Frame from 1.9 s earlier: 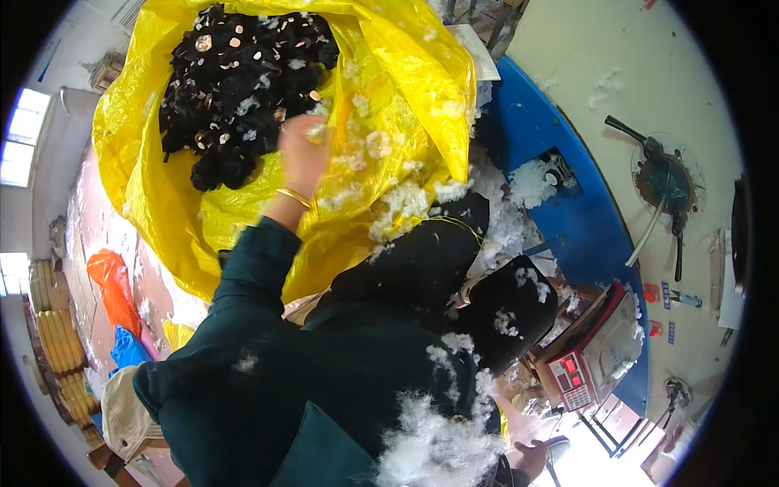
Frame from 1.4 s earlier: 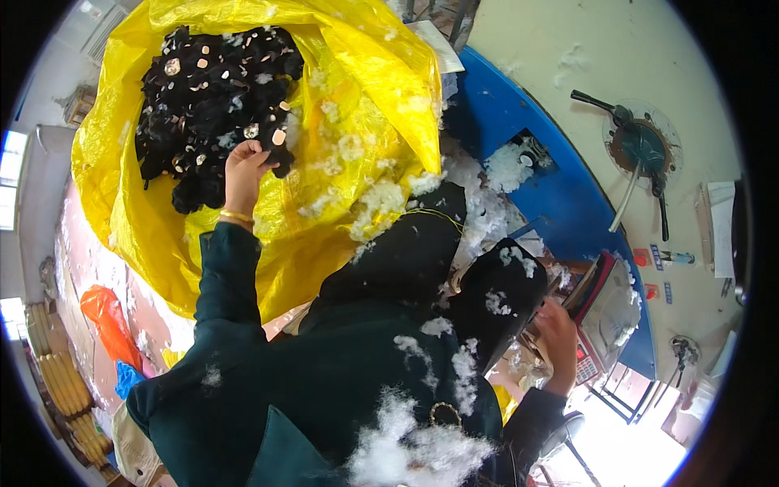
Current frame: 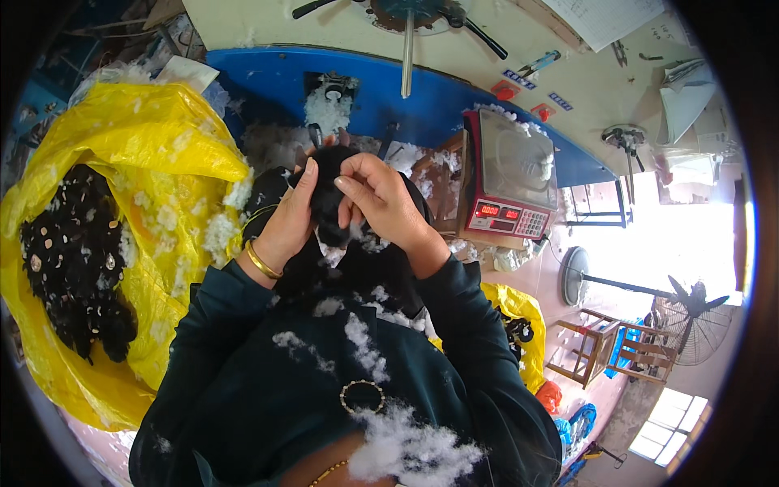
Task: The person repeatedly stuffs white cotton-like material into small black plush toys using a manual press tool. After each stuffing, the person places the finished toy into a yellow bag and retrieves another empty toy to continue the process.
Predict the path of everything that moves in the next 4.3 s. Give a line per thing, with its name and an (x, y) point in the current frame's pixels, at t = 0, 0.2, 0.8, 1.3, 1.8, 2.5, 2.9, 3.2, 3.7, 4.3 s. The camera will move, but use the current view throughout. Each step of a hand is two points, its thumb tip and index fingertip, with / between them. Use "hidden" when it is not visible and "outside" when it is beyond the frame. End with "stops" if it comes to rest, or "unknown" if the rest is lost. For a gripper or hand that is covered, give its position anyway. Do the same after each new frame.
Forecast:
black plush toy: (331, 192) (341, 191) (399, 55) (388, 95) (379, 94) (391, 103) (397, 77) (392, 85) (380, 109) (417, 121)
left hand: (309, 159)/(336, 144) (324, 154)/(351, 149) (411, 102)/(389, 82) (359, 89)/(376, 105) (397, 132)/(390, 121) (365, 103)/(379, 89) (392, 111)/(383, 104) (387, 112)/(377, 104) (361, 114)/(367, 98) (397, 117)/(400, 108)
right hand: (336, 185)/(341, 185) (343, 221)/(359, 203) (396, 24)/(413, 30) (392, 67)/(406, 77) (391, 59)/(403, 70) (398, 68)/(418, 85) (406, 59)/(415, 71) (404, 60)/(415, 71) (397, 78)/(413, 92) (413, 124)/(424, 90)

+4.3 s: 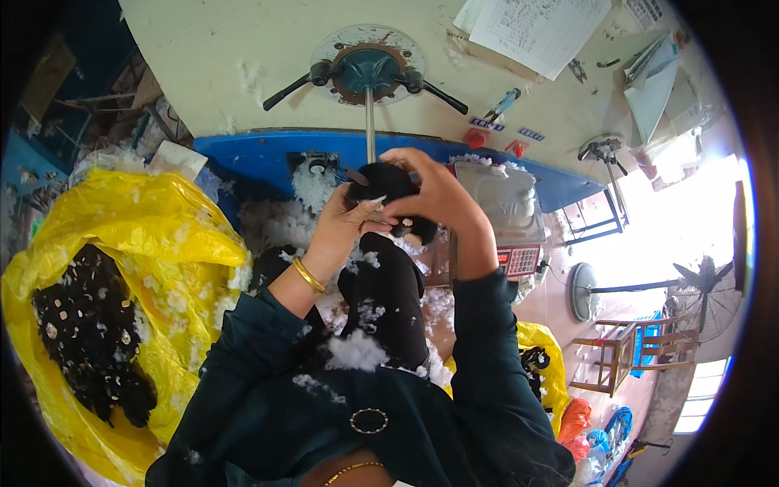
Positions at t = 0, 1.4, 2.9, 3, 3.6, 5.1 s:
black plush toy: (389, 197) (349, 204) (394, 268) (388, 278) (506, 335) hidden
left hand: (371, 196)/(374, 185) (332, 181)/(331, 186) (306, 290)/(311, 274) (316, 294)/(318, 268) (216, 293)/(205, 278) (302, 254)/(303, 227)
right hand: (385, 204)/(391, 166) (337, 197)/(385, 148) (406, 262)/(395, 229) (404, 274)/(379, 239) (506, 313)/(505, 304) (316, 290)/(319, 254)

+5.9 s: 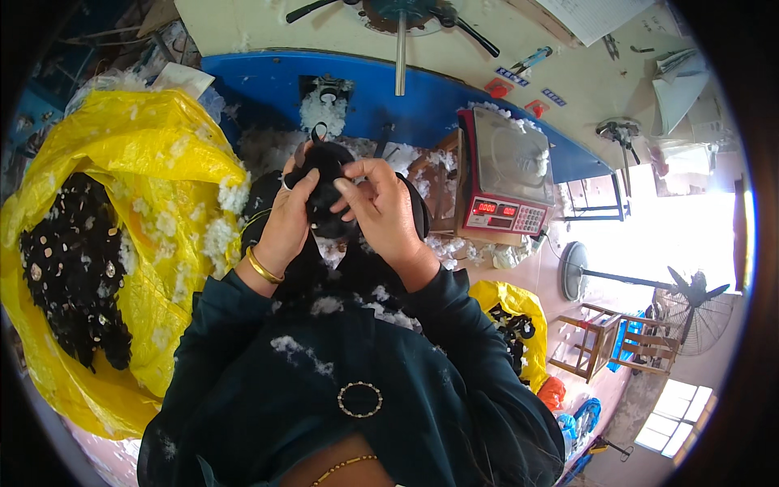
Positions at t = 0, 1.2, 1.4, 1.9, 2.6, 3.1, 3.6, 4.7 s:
black plush toy: (326, 185) (391, 74) (387, 101) (377, 85) (378, 102) (392, 75) (381, 85) (422, 107)
left hand: (311, 169)/(319, 144) (398, 117)/(378, 93) (390, 137)/(377, 119) (402, 120)/(396, 121) (363, 100)/(382, 96) (381, 102)/(377, 97) (384, 103)/(384, 82) (402, 98)/(388, 100)
right hand: (335, 190)/(348, 180) (396, 38)/(413, 49) (396, 67)/(412, 79) (392, 42)/(405, 55) (393, 65)/(409, 78) (399, 53)/(411, 64) (396, 57)/(410, 72) (414, 95)/(412, 66)

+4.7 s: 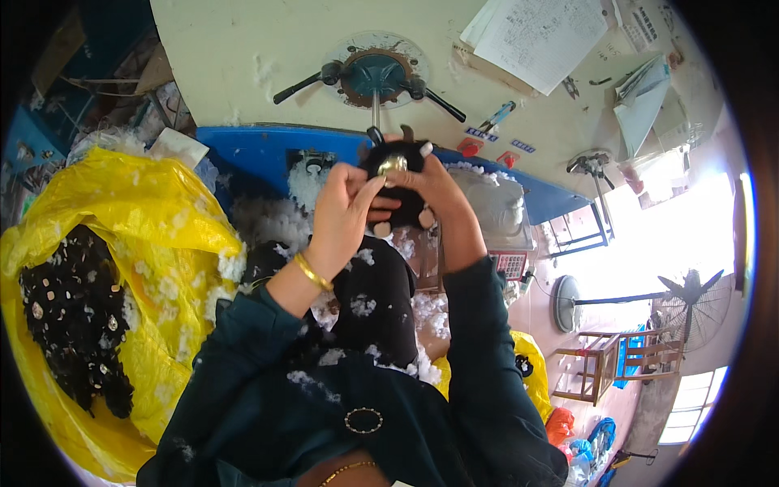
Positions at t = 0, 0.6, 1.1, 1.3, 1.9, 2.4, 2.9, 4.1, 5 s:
black plush toy: (397, 183) (375, 185) (365, 199) (383, 185) (474, 219) (479, 216) (365, 280) hidden hidden
black plush toy: hidden hidden hidden hidden hidden hidden hidden (185, 283) (317, 255)
left hand: (378, 177)/(366, 179) (366, 179)/(356, 174) (357, 173)/(350, 170) (372, 167)/(364, 164) (298, 235)/(308, 235) (291, 254)/(300, 258) (330, 243)/(342, 243) (189, 303)/(177, 293) (323, 240)/(324, 214)
right hand: (388, 173)/(386, 143) (367, 199)/(381, 142) (367, 173)/(382, 145) (381, 161)/(382, 144) (465, 216)/(484, 196) (511, 199)/(531, 200) (377, 294)/(353, 230) (438, 271)/(432, 252) (333, 245)/(341, 238)

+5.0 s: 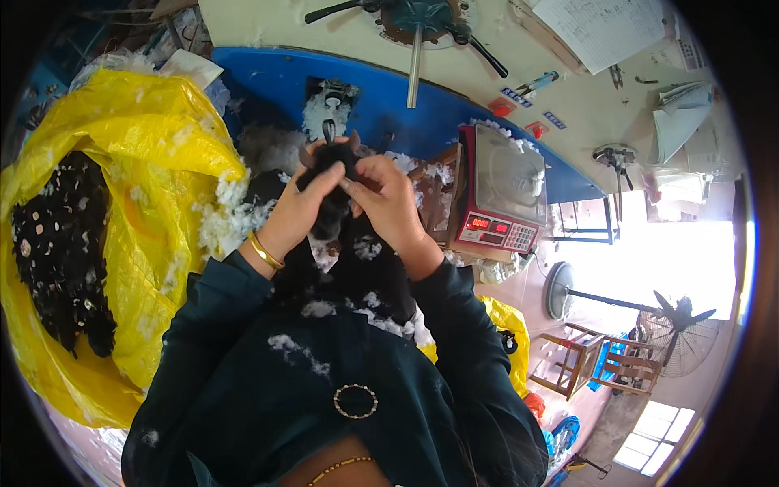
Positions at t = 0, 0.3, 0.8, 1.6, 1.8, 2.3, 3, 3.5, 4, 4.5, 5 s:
black plush toy: (330, 185) (337, 186) (342, 182) (399, 77) (397, 90) (384, 79) (375, 95) (391, 96) (381, 104) (386, 139) (403, 143)
left hand: (340, 168)/(343, 141) (332, 162)/(349, 148) (347, 167)/(357, 148) (406, 117)/(391, 104) (402, 136)/(384, 109) (389, 85)/(389, 101) (402, 107)/(394, 106) (397, 120)/(379, 118) (381, 131)/(384, 102) (375, 107)/(381, 109) (395, 123)/(384, 118)
right hand: (349, 177)/(358, 170) (343, 193)/(353, 180) (355, 182)/(358, 186) (406, 43)/(423, 52) (406, 56)/(424, 65) (408, 40)/(415, 52) (399, 59)/(412, 74) (406, 75)/(417, 85) (403, 76)/(416, 89) (409, 100)/(430, 114) (406, 131)/(425, 85)

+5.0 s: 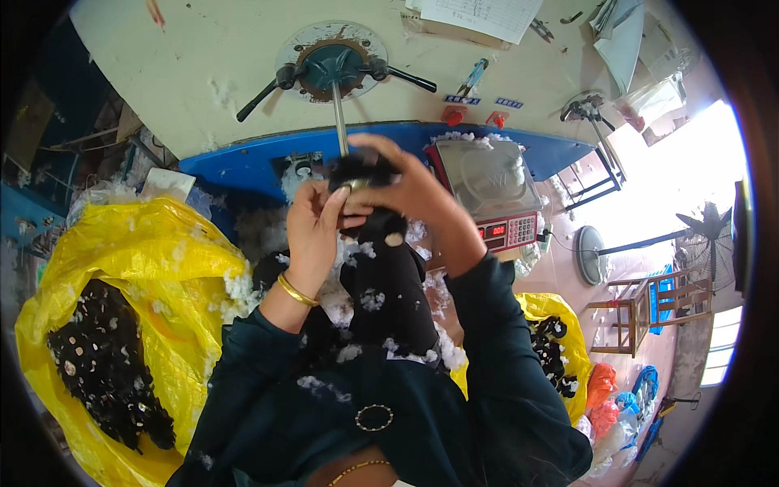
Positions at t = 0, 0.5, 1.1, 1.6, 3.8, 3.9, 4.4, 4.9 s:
black plush toy: (368, 195) (362, 195) (364, 179) (346, 180) (479, 187) (479, 187) (462, 242) hidden
left hand: (343, 187)/(335, 185) (341, 186)/(342, 182) (354, 174)/(355, 187) (333, 190)/(327, 179) (292, 255)/(286, 247) (302, 263)/(292, 247) (295, 274)/(284, 261) (137, 376)/(114, 366)
right hand: (354, 192)/(357, 141) (356, 193)/(351, 138) (362, 176)/(357, 140) (340, 196)/(350, 148) (521, 164)/(526, 185) (494, 161)/(500, 176) (457, 253)/(458, 225) (540, 286)/(536, 284)

